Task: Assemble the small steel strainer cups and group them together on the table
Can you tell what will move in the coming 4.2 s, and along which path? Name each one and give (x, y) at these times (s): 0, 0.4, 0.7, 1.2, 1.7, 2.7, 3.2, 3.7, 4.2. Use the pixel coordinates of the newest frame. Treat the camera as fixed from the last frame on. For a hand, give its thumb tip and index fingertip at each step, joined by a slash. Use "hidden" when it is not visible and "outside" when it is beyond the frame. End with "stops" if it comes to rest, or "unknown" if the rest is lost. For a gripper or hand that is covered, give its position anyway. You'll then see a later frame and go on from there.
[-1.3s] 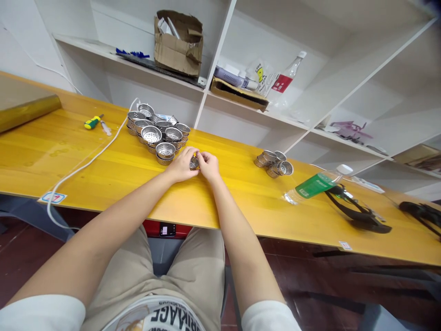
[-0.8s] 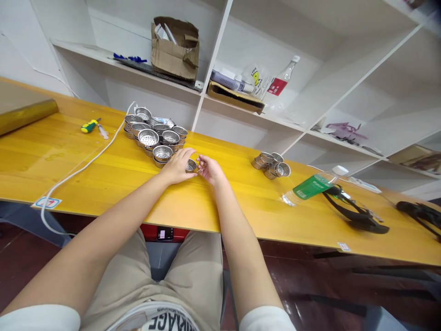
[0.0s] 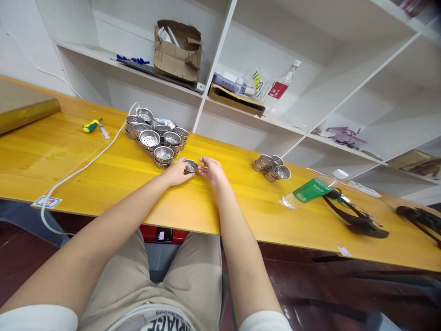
left hand: (194, 175)/(189, 172) (192, 176)/(193, 157) (190, 177)/(198, 161) stops

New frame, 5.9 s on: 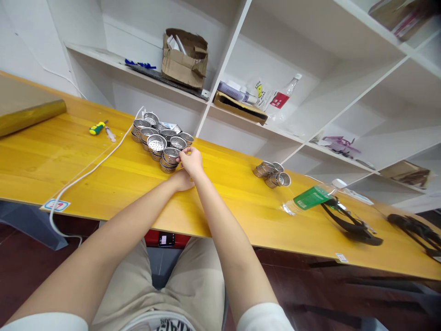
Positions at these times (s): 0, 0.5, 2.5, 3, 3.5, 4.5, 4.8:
small perforated steel strainer cup: (283, 179) (283, 179) hidden (281, 180) (213, 168) (206, 157) (210, 159)
small perforated steel strainer cup: hidden hidden hidden hidden (209, 172) (198, 162) (199, 162)
small perforated steel strainer cup: hidden hidden hidden hidden (207, 176) (194, 165) (196, 165)
right hand: (178, 153)/(182, 153) (158, 159)/(173, 150) unknown

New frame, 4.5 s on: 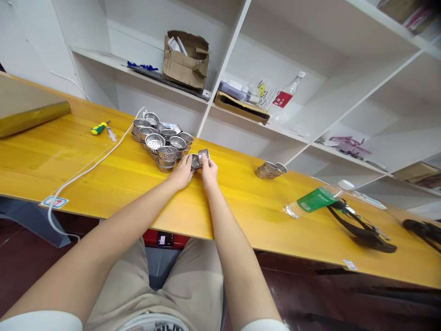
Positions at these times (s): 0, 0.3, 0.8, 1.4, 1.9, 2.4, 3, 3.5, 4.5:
small perforated steel strainer cup: (203, 156) (208, 158) (212, 155) (193, 162) (192, 163) (194, 163) (192, 164) (197, 179) (198, 176)
left hand: (193, 171)/(194, 155) (193, 170)/(200, 159) (201, 174)/(202, 173) (190, 150)/(196, 155) (201, 168)/(197, 157) (201, 168)/(199, 157) (195, 163)/(193, 156) (193, 173)/(197, 173) (203, 180)/(200, 171)
right hand: (203, 154)/(200, 162) (208, 153)/(204, 161) (205, 154)/(208, 161) (190, 163)/(194, 160) (199, 160)/(201, 163) (198, 158)/(204, 165) (218, 152)/(218, 163) (208, 167)/(205, 169) unknown

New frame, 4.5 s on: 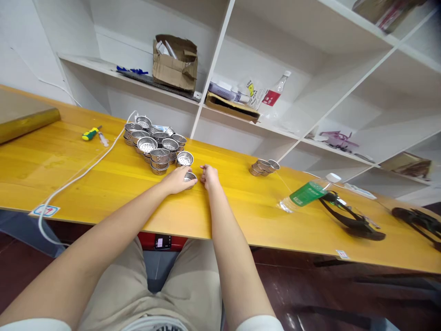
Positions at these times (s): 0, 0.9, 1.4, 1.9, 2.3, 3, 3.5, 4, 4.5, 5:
left hand: (196, 180)/(193, 173) (196, 191)/(193, 176) (194, 185)/(194, 168) (192, 183)/(191, 164) (189, 180)/(191, 163) (188, 179)/(192, 162) (191, 181)/(193, 163) stops

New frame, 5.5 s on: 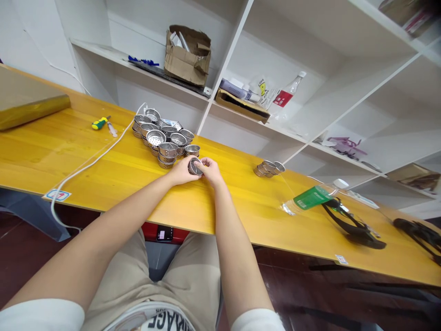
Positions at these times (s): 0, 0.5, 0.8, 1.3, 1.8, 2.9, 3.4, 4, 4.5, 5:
small perforated steel strainer cup: (195, 166) (198, 169) (200, 168) (200, 165) (200, 165) (197, 164) (201, 164) (209, 166) (213, 165) (213, 165)
left hand: (200, 176)/(200, 162) (199, 179)/(199, 162) (198, 177)/(200, 162) (199, 174)/(197, 158) (197, 174)/(198, 156) (195, 172)/(196, 156) (199, 172)/(197, 155) (197, 171)/(196, 160) (196, 178)/(191, 179) (182, 144)/(193, 151)

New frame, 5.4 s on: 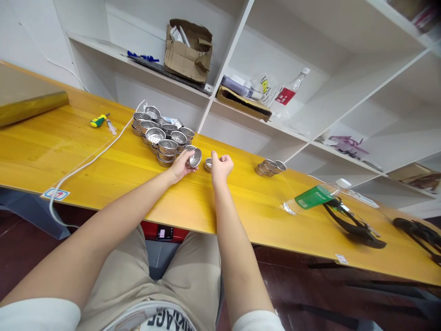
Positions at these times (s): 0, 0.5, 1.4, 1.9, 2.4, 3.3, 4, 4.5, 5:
small perforated steel strainer cup: (209, 165) (209, 165) (209, 165) (209, 165) (209, 165) (216, 164) (202, 164) (199, 160) (202, 157)
small perforated steel strainer cup: (195, 158) (193, 163) (191, 163) (192, 163) (192, 168) (195, 172) hidden hidden (193, 174)
left hand: (195, 151)/(194, 153) (197, 157)/(195, 153) (192, 154)/(193, 153) (192, 154)/(192, 157) (188, 162)/(192, 164) (192, 166)/(196, 163) (199, 173)/(205, 156) (197, 168)/(199, 151) (204, 167)/(195, 147)
right hand: (215, 153)/(215, 157) (196, 152)/(193, 162) (212, 145)/(213, 160) unknown

